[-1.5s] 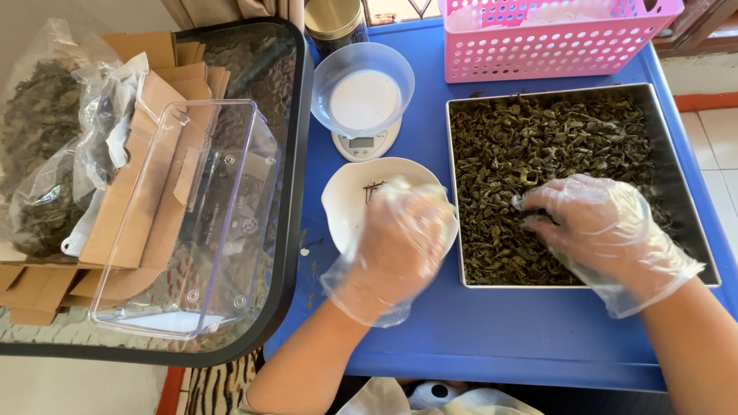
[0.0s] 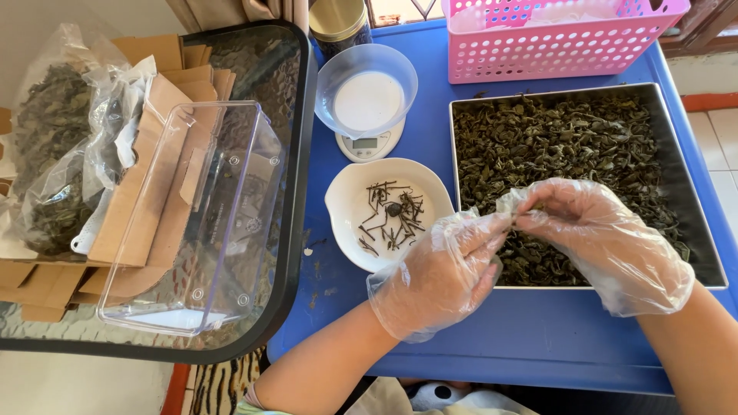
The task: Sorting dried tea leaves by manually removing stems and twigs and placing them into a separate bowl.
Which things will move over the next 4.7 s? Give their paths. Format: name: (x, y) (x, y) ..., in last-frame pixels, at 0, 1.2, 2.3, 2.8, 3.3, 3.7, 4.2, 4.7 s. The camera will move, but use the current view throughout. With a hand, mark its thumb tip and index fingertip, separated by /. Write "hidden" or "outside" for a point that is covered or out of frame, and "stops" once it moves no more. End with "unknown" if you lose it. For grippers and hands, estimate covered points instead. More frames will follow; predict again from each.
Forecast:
thin tea stem: hidden hidden hidden (506, 211) (512, 218) (446, 194) hidden hidden
left hand: (495, 260)/(507, 228) (447, 218)/(427, 227) (482, 259)/(491, 220) (482, 258)/(488, 227) (501, 268)/(513, 241) (453, 226)/(429, 206) (431, 214)/(417, 216) (460, 227)/(449, 220)
right hand: (519, 221)/(514, 215) (527, 208)/(526, 199) (543, 197)/(541, 181) (521, 213)/(512, 207) (520, 221)/(507, 218) (539, 201)/(528, 193) (490, 274)/(495, 247) (501, 247)/(496, 240)

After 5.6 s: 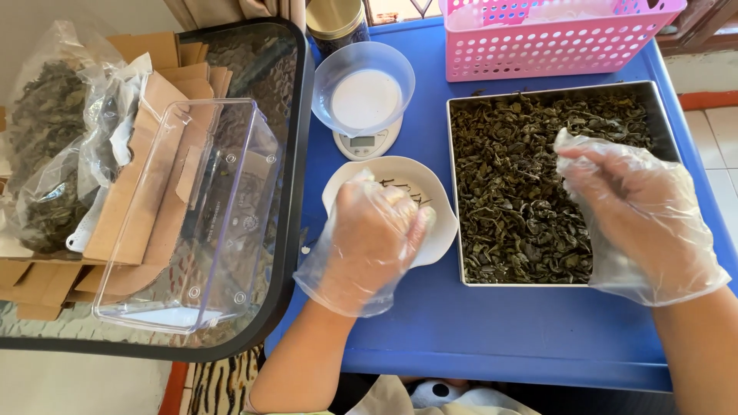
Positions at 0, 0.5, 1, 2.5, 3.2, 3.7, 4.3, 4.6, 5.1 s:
small tea twig: hidden hidden hidden (498, 209) (502, 220) (497, 230) (397, 186) hidden hidden
left hand: (425, 212)/(407, 218) (432, 220)/(428, 192) (473, 233)/(452, 229) (450, 217)/(457, 200) (504, 249)/(510, 227) (492, 254)/(500, 255) (394, 195)/(399, 183) (517, 261)/(505, 230) (544, 308)/(505, 312)
right hand: (569, 172)/(558, 157) (532, 180)/(524, 147) (533, 188)/(534, 170) (525, 200)/(501, 187) (504, 237)/(484, 191) (499, 249)/(476, 211) (656, 141)/(680, 93) (538, 195)/(687, 141) (573, 199)/(585, 142)

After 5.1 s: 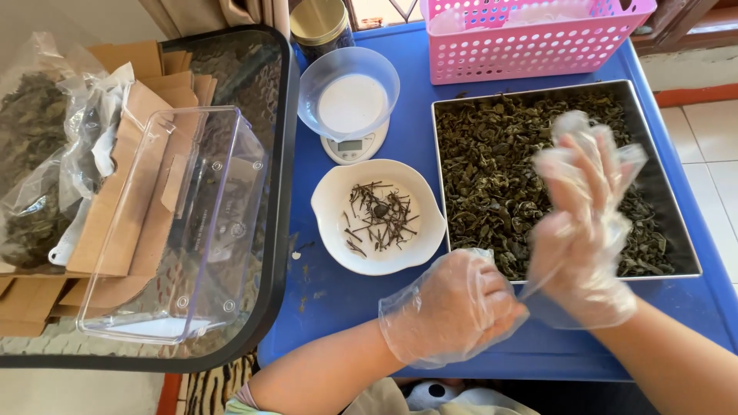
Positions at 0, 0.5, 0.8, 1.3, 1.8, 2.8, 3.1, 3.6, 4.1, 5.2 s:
dried tea leaf with stem: hidden hidden hidden hidden hidden hidden hidden (524, 191) (501, 202) (495, 211)
left hand: (528, 305)/(492, 310) (482, 284)/(497, 274) (477, 284)/(495, 280) (510, 304)/(501, 281) (509, 305)/(494, 291) (508, 305)/(484, 299) (508, 305)/(485, 298) (506, 304)/(489, 295) (480, 255)/(486, 223) (473, 244)/(479, 207)
right hand: (553, 197)/(561, 141) (478, 227)/(456, 199) (511, 216)/(490, 200) (559, 159)/(536, 142) (487, 250)/(464, 238) (591, 147)/(589, 113) (570, 162)/(555, 150) (529, 194)/(531, 180) (511, 211)/(509, 199) (504, 224)/(506, 212)

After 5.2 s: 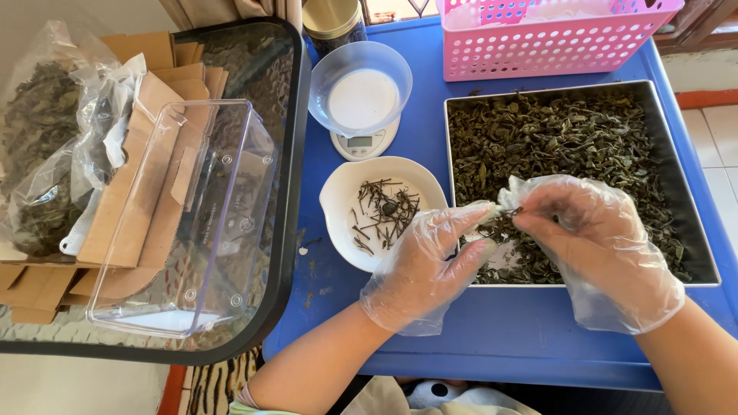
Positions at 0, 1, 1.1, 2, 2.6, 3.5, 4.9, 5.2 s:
dark curled tea leaf: hidden hidden hidden hidden hidden hidden (515, 215) (530, 196)
left hand: (487, 245)/(493, 207) (414, 197)/(419, 192) (404, 194)/(411, 189) (403, 214)/(420, 202) (429, 220)/(443, 212) (432, 222)/(448, 214) (462, 228)/(470, 205) (460, 227)/(472, 207)
right hand: (518, 225)/(520, 212) (603, 158)/(607, 122) (613, 150)/(616, 119) (558, 187)/(539, 149) (568, 194)/(563, 171) (526, 196)/(503, 166) (516, 221)/(501, 214) (541, 202)/(532, 195)

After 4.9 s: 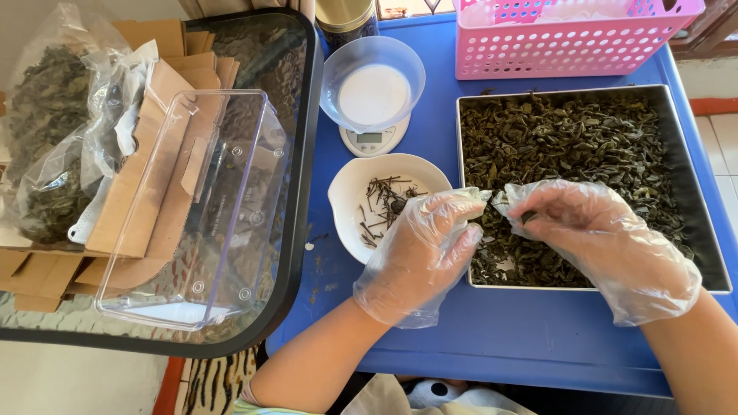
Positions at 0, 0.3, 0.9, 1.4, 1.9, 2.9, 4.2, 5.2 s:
dark curled tea leaf: (527, 217) (541, 198) hidden hidden hidden hidden hidden hidden
thin tea stem: hidden hidden (479, 241) (484, 227) (493, 229) (435, 196) hidden hidden
left hand: (474, 228)/(483, 205) (472, 227)/(484, 208) (470, 222)/(466, 220) (473, 226)/(482, 212) (495, 242)/(489, 234) (430, 214)/(418, 194) (448, 219)/(429, 213) (449, 221)/(422, 224)
right hand: (527, 223)/(513, 215) (552, 204)/(543, 197) (483, 250)/(465, 239) (494, 237)/(488, 237) (495, 249)/(487, 235) (535, 214)/(528, 185) (558, 190)/(533, 173) (538, 199)/(531, 190)

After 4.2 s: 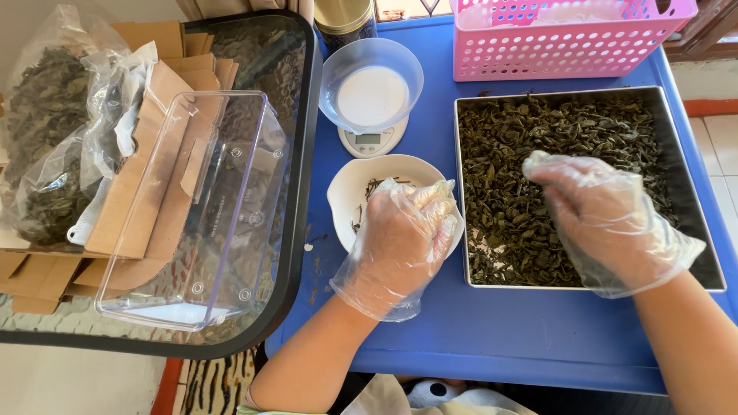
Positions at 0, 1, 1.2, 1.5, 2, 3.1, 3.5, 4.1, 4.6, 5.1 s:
dried tea leaf with stem: hidden (531, 192) (528, 198) (516, 207) (504, 224) hidden hidden hidden hidden hidden
dried tea leaf with stem: hidden hidden hidden hidden hidden hidden hidden (510, 182) (516, 188) (500, 204)
left hand: (447, 220)/(428, 214) (448, 222)/(421, 226) (459, 222)/(462, 201) (482, 237)/(490, 205) (493, 240)/(499, 209) (481, 240)/(497, 223) (486, 274)/(490, 271) (480, 285)/(482, 284) (489, 254)/(476, 256) (485, 243)/(503, 216)
right hand: (555, 191)/(530, 174) (536, 200)/(529, 191) (533, 210)/(527, 193) (523, 217)/(517, 198) (517, 235)/(507, 218) (553, 188)/(538, 166) (531, 195)/(509, 177) (517, 183)/(506, 175) (525, 188)/(509, 190) (510, 205)/(490, 202)

